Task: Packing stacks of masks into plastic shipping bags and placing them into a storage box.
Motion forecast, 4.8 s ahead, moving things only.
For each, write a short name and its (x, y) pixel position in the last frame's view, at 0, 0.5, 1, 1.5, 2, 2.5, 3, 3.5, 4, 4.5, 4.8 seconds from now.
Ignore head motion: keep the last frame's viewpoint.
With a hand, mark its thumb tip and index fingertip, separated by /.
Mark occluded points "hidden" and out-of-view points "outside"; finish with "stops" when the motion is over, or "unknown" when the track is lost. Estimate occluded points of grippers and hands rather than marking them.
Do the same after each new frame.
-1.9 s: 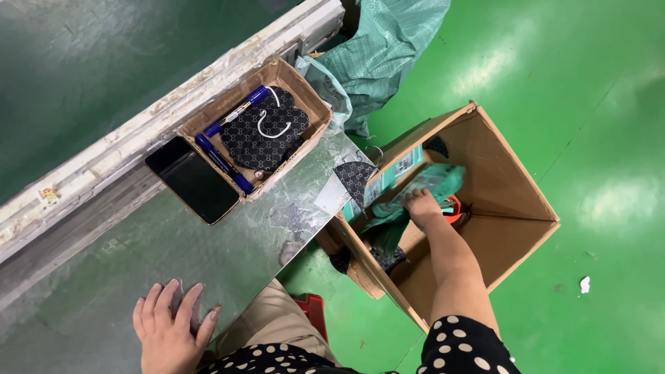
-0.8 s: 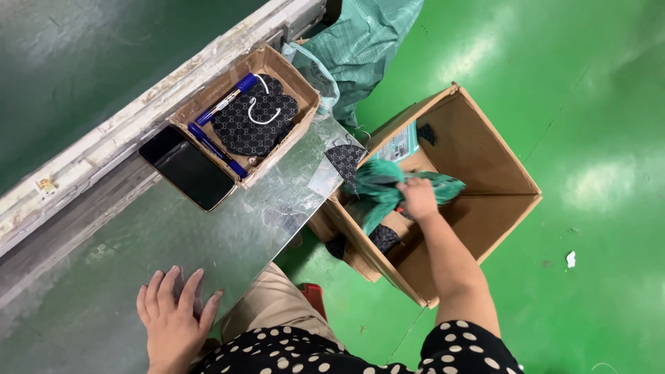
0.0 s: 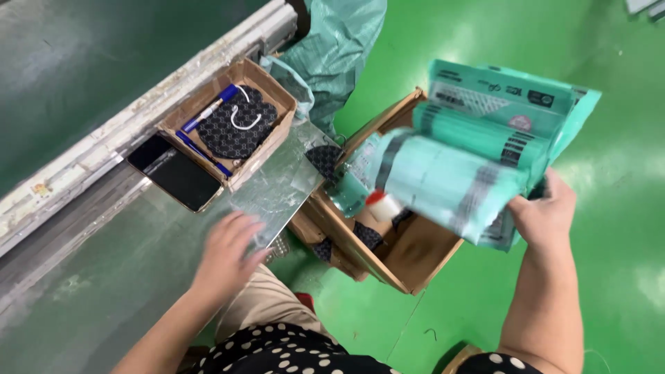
bundle of teal plastic bags: (478, 151) (404, 195) (383, 166) (441, 152) (370, 217) (332, 239) stops
orange tape dispenser: (382, 205) (337, 257) (293, 309) (248, 293) (252, 282) (278, 243) (276, 187) (265, 191) stops
left hand: (270, 252)/(263, 223) (325, 253)/(328, 212) (299, 327)/(308, 280) (245, 306)/(260, 275) (251, 295)/(262, 264) (281, 256)/(263, 211) (174, 322)/(174, 297) (18, 241)/outside (51, 165)/(51, 134) (142, 346)/(69, 319) (131, 337)/(100, 318)
right hand: (502, 183)/(518, 164) (452, 206)/(453, 179) (426, 183)/(421, 156) (440, 176)/(456, 164) (364, 201)/(366, 193) (300, 275)/(288, 209) (300, 179)/(289, 166) (325, 184)/(337, 171) (221, 261)/(214, 237) (155, 327)/(124, 293) (157, 328)/(135, 300)

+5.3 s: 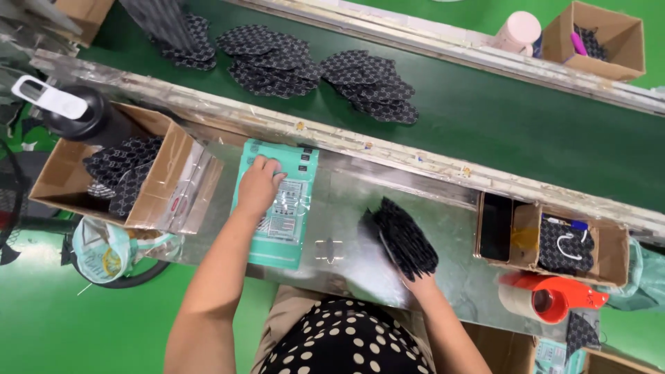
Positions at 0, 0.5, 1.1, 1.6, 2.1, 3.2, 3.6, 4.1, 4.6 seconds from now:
stack of black patterned masks: (404, 239) (403, 220) (378, 234) (371, 256) (376, 266) (641, 149) stops
stack of black patterned masks: (371, 85) (371, 85) (371, 85) (371, 85) (371, 85) (422, 247) (377, 246) (387, 234) (384, 238)
teal plastic bag: (274, 206) (333, 196) (363, 247) (376, 249) (386, 258) (612, 133) stops
left hand: (285, 177)/(277, 170) (336, 236)/(348, 227) (343, 217)/(342, 218) (370, 237)/(367, 230) (370, 243)/(367, 239) (380, 249)/(405, 224) (360, 240)/(364, 210) (278, 179)/(270, 172) (277, 185)/(269, 183)
right hand: (396, 256)/(389, 241) (380, 238)/(377, 236) (379, 251)/(374, 245) (388, 250)/(393, 242) (377, 246)/(376, 239) (412, 245)/(417, 220) (383, 246)/(381, 227) (384, 257)/(382, 244) (383, 252)/(379, 238)

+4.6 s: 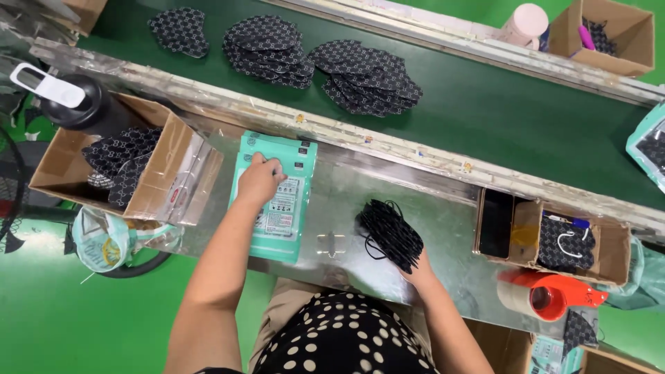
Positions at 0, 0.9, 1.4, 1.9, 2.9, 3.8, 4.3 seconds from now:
stack of black patterned masks: (392, 235) (396, 222) (395, 226) (383, 251) (401, 237) (598, 111) (598, 111)
stack of black patterned masks: (369, 78) (369, 78) (369, 78) (369, 78) (369, 78) (398, 95) (384, 227)
teal plastic bag: (273, 197) (332, 201) (364, 226) (371, 246) (405, 232) (593, 101) (593, 101)
left hand: (286, 179)/(278, 176) (332, 228)/(340, 221) (352, 217)/(350, 209) (371, 237)/(372, 234) (372, 233)/(369, 227) (385, 125)/(396, 112) (366, 251)/(360, 185)
right hand: (390, 249)/(386, 235) (373, 239)/(374, 228) (369, 246)/(371, 226) (365, 271)/(364, 264) (382, 239)/(382, 233) (431, 232)/(452, 222) (364, 252)/(392, 213)

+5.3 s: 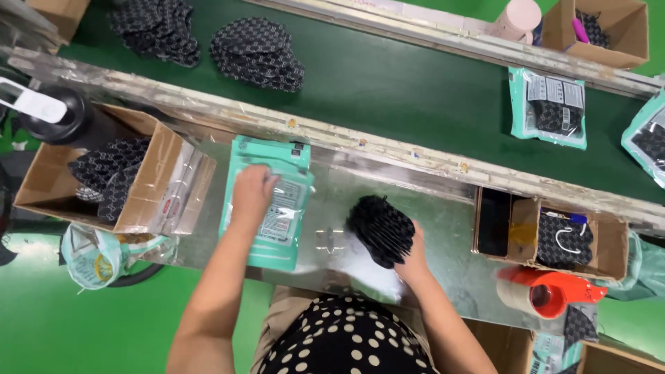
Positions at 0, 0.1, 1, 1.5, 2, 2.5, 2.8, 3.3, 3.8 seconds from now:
stack of black patterned masks: (381, 230) (381, 228) (346, 239) (341, 261) (351, 249) (422, 172) (575, 107) stops
stack of black patterned masks: (258, 54) (258, 54) (258, 54) (258, 54) (258, 54) (258, 54) (341, 82) (412, 220) (368, 236)
teal plastic bag: (268, 206) (281, 197) (331, 245) (346, 256) (355, 243) (435, 164) (575, 100) stops
left hand: (278, 179)/(268, 177) (306, 194)/(302, 190) (343, 214)/(345, 214) (358, 236)/(355, 231) (352, 233)/(349, 229) (331, 162)/(322, 136) (359, 125)/(345, 77) (375, 224)/(408, 212) (354, 233)/(358, 194)
right hand: (383, 249)/(383, 238) (376, 254)/(375, 242) (357, 259)/(352, 250) (368, 241)/(371, 230) (368, 243)/(373, 238) (436, 206)/(432, 208) (401, 231)/(397, 229) (406, 223)/(433, 197) (365, 257)/(385, 220)

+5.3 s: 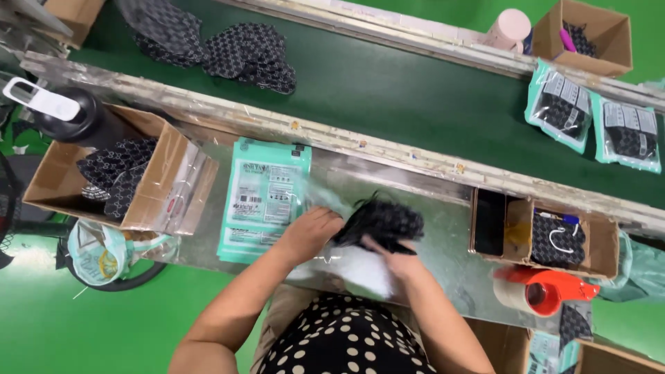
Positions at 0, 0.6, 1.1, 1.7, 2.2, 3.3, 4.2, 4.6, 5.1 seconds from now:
stack of black patterned masks: (380, 224) (379, 245) (346, 256) (316, 286) (307, 292) (498, 123) stops
stack of black patterned masks: (249, 57) (249, 57) (249, 57) (249, 57) (249, 57) (410, 188) (370, 262) (374, 249) (396, 230)
teal plastic bag: (322, 216) (311, 270) (308, 281) (321, 278) (311, 286) (494, 116) stops
teal plastic bag: (266, 191) (266, 191) (266, 191) (266, 191) (266, 191) (266, 191) (266, 191) (272, 199) (327, 231)
left hand: (330, 233)/(339, 227) (340, 253)/(346, 237) (342, 226)/(338, 224) (364, 241)/(354, 233) (352, 251)/(347, 247) (395, 215)/(410, 221) (287, 170)/(284, 158) (285, 173)/(276, 170) (340, 243)/(352, 240)
right hand: (363, 251)/(365, 236) (365, 257)/(369, 241) (362, 266)/(356, 251) (381, 259)/(380, 256) (369, 254)/(368, 251) (403, 233)/(427, 200) (376, 265)/(373, 242) (383, 263)/(393, 247) (377, 242)/(380, 233)

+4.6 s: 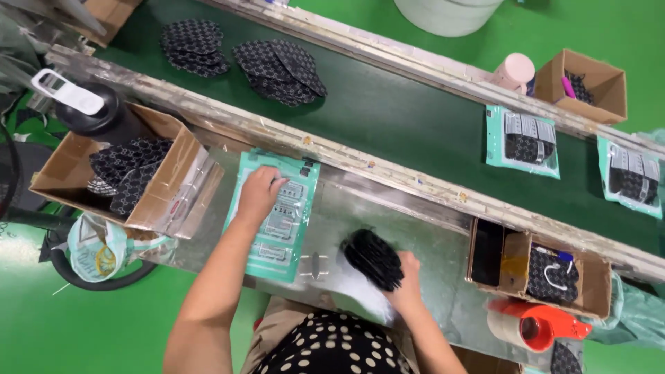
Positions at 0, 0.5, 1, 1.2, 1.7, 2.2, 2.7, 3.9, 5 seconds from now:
stack of black patterned masks: (372, 260) (393, 241) (365, 246) (344, 290) (340, 285) (413, 206) (509, 91) stops
teal plastic bag: (273, 206) (329, 240) (339, 264) (341, 288) (344, 278) (425, 199) (510, 89) stops
teal plastic bag: hidden (260, 211) (260, 211) (260, 211) (260, 211) (260, 211) (260, 211) (220, 195) (219, 184)
left hand: (286, 181)/(277, 178) (339, 252)/(351, 250) (344, 227)/(339, 228) (365, 255)/(369, 253) (362, 254)/(356, 250) (338, 232)/(325, 201) (279, 235)/(269, 205) (188, 192)/(188, 194) (173, 188)/(174, 186)
right hand: (378, 274)/(389, 259) (373, 253)/(376, 244) (370, 267)/(368, 255) (342, 289)/(335, 274) (369, 261)/(365, 254) (448, 225)/(438, 222) (408, 241)/(401, 236) (396, 243)/(392, 240) (394, 245)/(390, 241)

